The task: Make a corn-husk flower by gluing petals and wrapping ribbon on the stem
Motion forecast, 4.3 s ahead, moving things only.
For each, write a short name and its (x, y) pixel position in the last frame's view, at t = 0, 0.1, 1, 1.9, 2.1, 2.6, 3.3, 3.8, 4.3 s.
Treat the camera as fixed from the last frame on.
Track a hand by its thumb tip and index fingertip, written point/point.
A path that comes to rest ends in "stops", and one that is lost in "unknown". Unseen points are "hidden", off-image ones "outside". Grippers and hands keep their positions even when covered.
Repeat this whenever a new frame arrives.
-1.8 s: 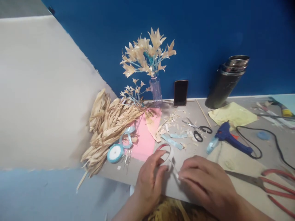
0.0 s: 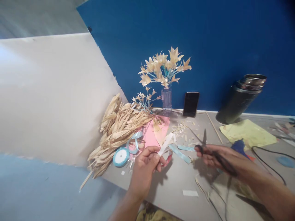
small black-handled scissors: hidden (197, 162) (183, 164) (205, 139) (203, 139) (204, 136) (199, 132) stops
thin white tape roll: (164, 158) (163, 157) (144, 159) stops
short strip of white tape: (166, 144) (165, 144) (167, 159) (173, 159) (179, 153) (192, 145) (190, 145) (192, 148) (191, 149)
left hand: (160, 152)/(159, 151) (159, 153)/(158, 151) (149, 163)/(152, 159) (171, 164)/(170, 167) (179, 161)/(175, 161) (191, 153)/(187, 152) (190, 152)/(186, 152) (189, 144)/(192, 151) (191, 149)/(188, 154)

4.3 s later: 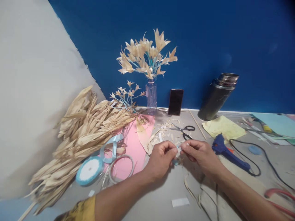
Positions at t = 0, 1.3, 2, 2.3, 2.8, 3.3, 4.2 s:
short strip of white tape: (179, 149) (174, 148) (180, 154) (180, 156) (181, 161) (181, 161) hidden
left hand: (179, 149)/(176, 155) (171, 143)/(165, 151) (180, 155)/(180, 156) (179, 156)/(178, 161) (182, 160)/(179, 166) (183, 161)/(180, 166) (190, 172)/(184, 168)
right hand: (180, 143)/(182, 153) (193, 140)/(187, 138) (179, 155)/(180, 156) (178, 158)/(181, 160) (179, 166)/(184, 165) (180, 165)/(184, 165) (178, 171)/(190, 170)

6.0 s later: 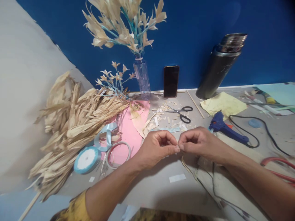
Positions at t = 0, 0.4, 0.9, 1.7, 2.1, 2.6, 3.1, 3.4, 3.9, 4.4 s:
short strip of white tape: (178, 145) (178, 146) (177, 144) (176, 146) (178, 147) (177, 145) (178, 146) (178, 146) (178, 139) (170, 132)
left hand: (185, 150)/(176, 148) (185, 149)/(176, 145) (186, 150)/(175, 143) (186, 151)/(175, 144) (187, 153)/(175, 146) (186, 152)/(174, 145) (187, 152)/(174, 146) (186, 149)/(173, 139) (185, 151)/(178, 134) (169, 132)/(168, 131)
right hand: (182, 148)/(184, 153) (181, 148)/(184, 154) (180, 145)/(181, 151) (181, 151)/(182, 155) (181, 151)/(182, 155) (180, 149)/(182, 155) (181, 151)/(183, 155) (181, 148)/(183, 153) (181, 139)/(184, 145) (180, 133)/(183, 139)

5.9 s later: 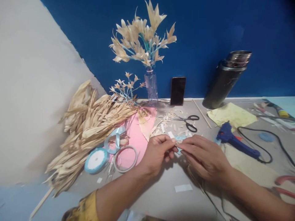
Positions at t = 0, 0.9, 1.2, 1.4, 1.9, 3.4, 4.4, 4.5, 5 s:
short strip of white tape: (177, 145) (181, 149) (184, 149) (184, 147) (182, 145) (183, 148) (181, 144) (183, 146) (183, 150)
left hand: (179, 140)/(174, 149) (186, 151)/(179, 158) (188, 147)/(182, 154) (186, 144)/(181, 153) (183, 150)/(178, 152) (184, 148)/(183, 144) (180, 145)/(181, 147) (182, 145)/(182, 147) (184, 148)/(183, 140)
right hand: (186, 151)/(177, 148) (184, 147)/(183, 150) (184, 141)/(188, 149) (185, 139)/(189, 148) (186, 137)/(185, 141) (185, 149)/(180, 155) (192, 141)/(187, 141) (188, 145)/(184, 147) (183, 148)/(182, 152)

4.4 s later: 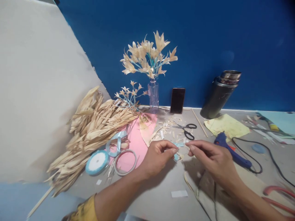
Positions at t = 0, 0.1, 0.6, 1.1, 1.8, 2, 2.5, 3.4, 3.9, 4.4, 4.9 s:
short strip of white tape: (179, 150) (180, 152) (180, 156) (181, 158) stops
left hand: (178, 151)/(179, 153) (180, 151)/(179, 153) (181, 154)/(181, 147) (181, 156)/(180, 146) (183, 157)/(182, 148) (182, 156)/(182, 148) (183, 157)/(182, 148) (184, 157)/(183, 150) (185, 157)/(184, 151) stops
right hand: (189, 148)/(184, 148) (184, 152)/(181, 153) (181, 154)/(179, 158) (181, 157)/(182, 162) (183, 160)/(184, 165) stops

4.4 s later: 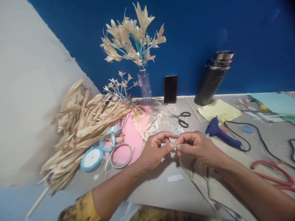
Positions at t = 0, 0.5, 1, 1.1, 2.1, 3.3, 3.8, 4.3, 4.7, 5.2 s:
left hand: (179, 144)/(177, 139) (179, 144)/(178, 139) (169, 137)/(168, 128) (166, 137)/(168, 135) (171, 140)/(175, 143) (174, 142)/(176, 143) (170, 143)/(173, 148) (170, 145)/(175, 150) stops
right hand: (176, 148)/(178, 154) (176, 148)/(178, 153) (179, 144)/(181, 147) (177, 140)/(180, 147) (174, 142)/(175, 146) (177, 142)/(177, 148) (179, 144)/(178, 149) (178, 145)/(177, 151) (176, 146)/(178, 152) (174, 144)/(177, 152)

